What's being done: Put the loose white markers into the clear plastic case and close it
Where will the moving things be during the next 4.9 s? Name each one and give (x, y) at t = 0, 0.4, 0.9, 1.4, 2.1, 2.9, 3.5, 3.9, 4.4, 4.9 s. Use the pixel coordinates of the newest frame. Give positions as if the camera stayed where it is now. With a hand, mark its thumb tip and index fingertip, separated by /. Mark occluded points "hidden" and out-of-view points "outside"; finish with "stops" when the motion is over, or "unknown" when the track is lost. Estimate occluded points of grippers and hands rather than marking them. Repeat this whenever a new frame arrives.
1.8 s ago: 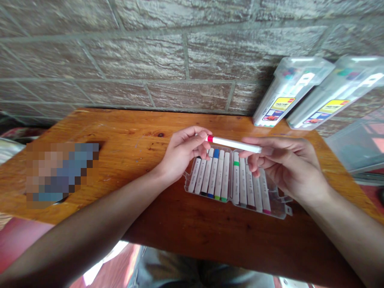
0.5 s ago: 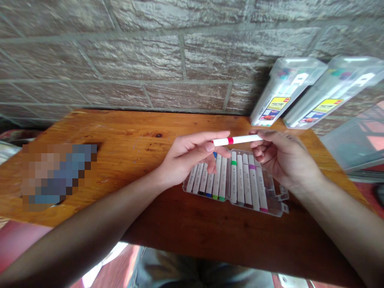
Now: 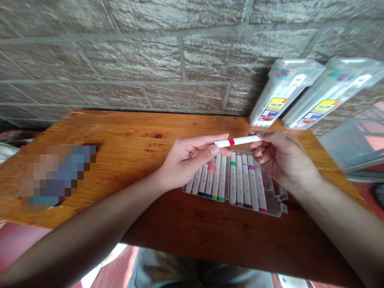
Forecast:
white marker with red band: (239, 141) (235, 139) (234, 140) (233, 141) (230, 144) (235, 160) (235, 161) (234, 159) (232, 151) (228, 145)
left hand: (223, 148)/(234, 136) (215, 139)/(223, 135) (216, 140)/(220, 137) (220, 144)/(219, 139) (223, 146)/(216, 144) (228, 163)/(224, 162) (227, 164)/(226, 165) (224, 155)/(223, 156) (218, 145)/(220, 148) (213, 138)/(214, 141)
right hand: (253, 133)/(251, 133) (256, 132)/(255, 134) (256, 132)/(253, 132) (255, 134)/(252, 134) (251, 138)/(252, 140) (229, 164)/(233, 160) (228, 164)/(232, 161) (228, 163)/(231, 160) (234, 156)/(237, 151) (243, 146)/(245, 146)

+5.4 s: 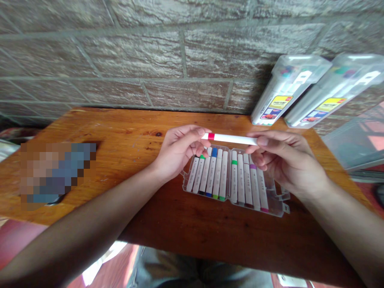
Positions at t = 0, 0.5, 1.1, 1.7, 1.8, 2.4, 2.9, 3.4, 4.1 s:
white marker with red band: (228, 138) (229, 138) (230, 138) (232, 139) (234, 139) (237, 137) (238, 138) (238, 139) (238, 143)
left hand: (208, 131)/(211, 134) (207, 130)/(210, 132) (208, 130)/(210, 132) (214, 135)/(217, 137) (215, 136)/(219, 136) (212, 139)/(226, 130) (215, 141)/(228, 132) (217, 141)/(227, 134) (223, 146)/(225, 142)
right hand: (253, 139)/(249, 136) (258, 144)/(252, 134) (264, 143)/(254, 134) (252, 139)/(251, 133) (253, 135)/(252, 132) (257, 132)/(253, 131) (256, 131)/(254, 132) (257, 132)/(255, 132) (247, 142)/(247, 144)

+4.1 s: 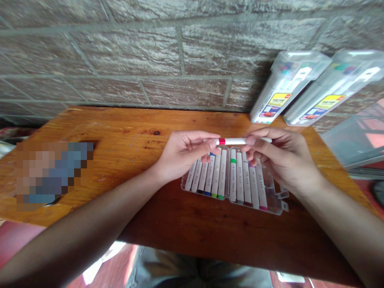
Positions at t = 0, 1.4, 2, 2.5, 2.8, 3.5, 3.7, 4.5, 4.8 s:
white marker with red band: (237, 141) (238, 158) (237, 155) (233, 148) (231, 147) (229, 140) stops
left hand: (222, 144)/(224, 140) (231, 164)/(232, 158) (225, 155)/(224, 152) (224, 147)/(222, 148) (222, 142)/(218, 146) (214, 134)/(212, 142) (213, 133)/(211, 138) (213, 132)/(212, 136) (207, 129)/(211, 131)
right hand: (246, 140)/(246, 142) (229, 161)/(233, 160) (229, 159)/(231, 155) (235, 151)/(234, 147) (239, 147)/(237, 145) (250, 139)/(247, 139) (255, 140)/(248, 138) (261, 143)/(247, 137) (261, 144)/(249, 136)

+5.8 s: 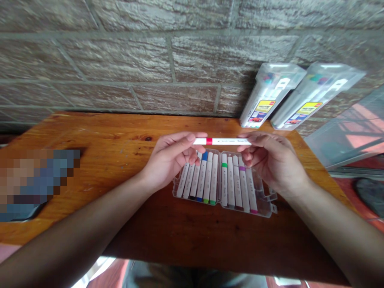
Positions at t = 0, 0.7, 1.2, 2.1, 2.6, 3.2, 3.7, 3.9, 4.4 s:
white marker with red band: (223, 142) (225, 143) (225, 144) (224, 146) (223, 146) (224, 145) (228, 147) (225, 150) (227, 165)
left hand: (198, 136)/(207, 133) (207, 152)/(213, 135) (202, 144)/(212, 137) (208, 157)/(210, 142) (202, 143)/(208, 143) (208, 150)/(211, 141) (210, 150)/(210, 144) (211, 152)/(209, 146) (214, 167)/(215, 166)
right hand: (247, 140)/(239, 136) (243, 136)/(241, 136) (243, 136)/(244, 136) (243, 139)/(241, 138) (242, 138)/(242, 139) (243, 136)/(243, 138) (234, 145)/(234, 146) (227, 151)/(229, 150) (219, 166)/(221, 168)

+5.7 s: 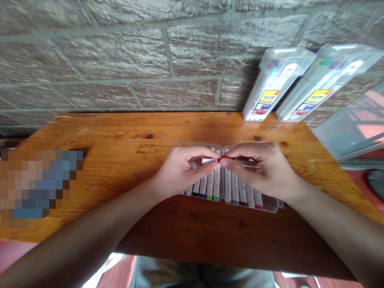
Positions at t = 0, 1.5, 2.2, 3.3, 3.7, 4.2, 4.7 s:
white marker with red band: (230, 162) (218, 151) (213, 144) (212, 141) (213, 141) (213, 143) (211, 152)
left hand: (222, 165)/(222, 163) (211, 144)/(210, 149) (200, 136)/(200, 141) (198, 134)/(198, 138) (199, 133)/(199, 139) (201, 133)/(199, 139) (213, 145)/(216, 143)
right hand: (220, 166)/(221, 168) (223, 160)/(221, 153) (230, 149)/(225, 143) (243, 148)/(231, 136) (244, 146)/(232, 135) (237, 143)/(229, 143) (221, 171)/(215, 166)

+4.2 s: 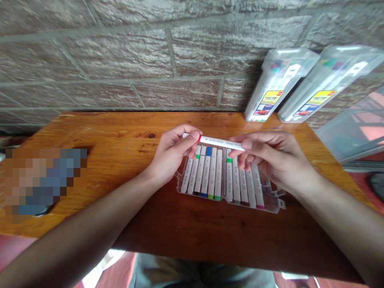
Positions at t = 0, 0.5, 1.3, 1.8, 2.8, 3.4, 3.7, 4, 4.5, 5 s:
white marker with red band: (215, 142) (213, 152) (229, 175) (230, 176) (220, 155) (203, 146) (203, 144) (211, 152) (238, 177) (240, 178)
left hand: (203, 133)/(201, 139) (216, 144)/(218, 142) (230, 183)/(247, 172) (228, 182)/(246, 174) (225, 162)/(224, 156) (198, 128)/(203, 136) (200, 133)/(203, 138) (205, 137)/(207, 143) (229, 151)/(229, 172) (236, 188)/(241, 170)
right hand: (240, 143)/(232, 142) (223, 170)/(217, 165) (228, 165)/(220, 162) (227, 166)/(221, 162) (223, 173)/(215, 167) (227, 173)/(218, 170) (227, 174)/(217, 172) (228, 172)/(221, 152) (234, 181)/(224, 172) (237, 181)/(233, 172)

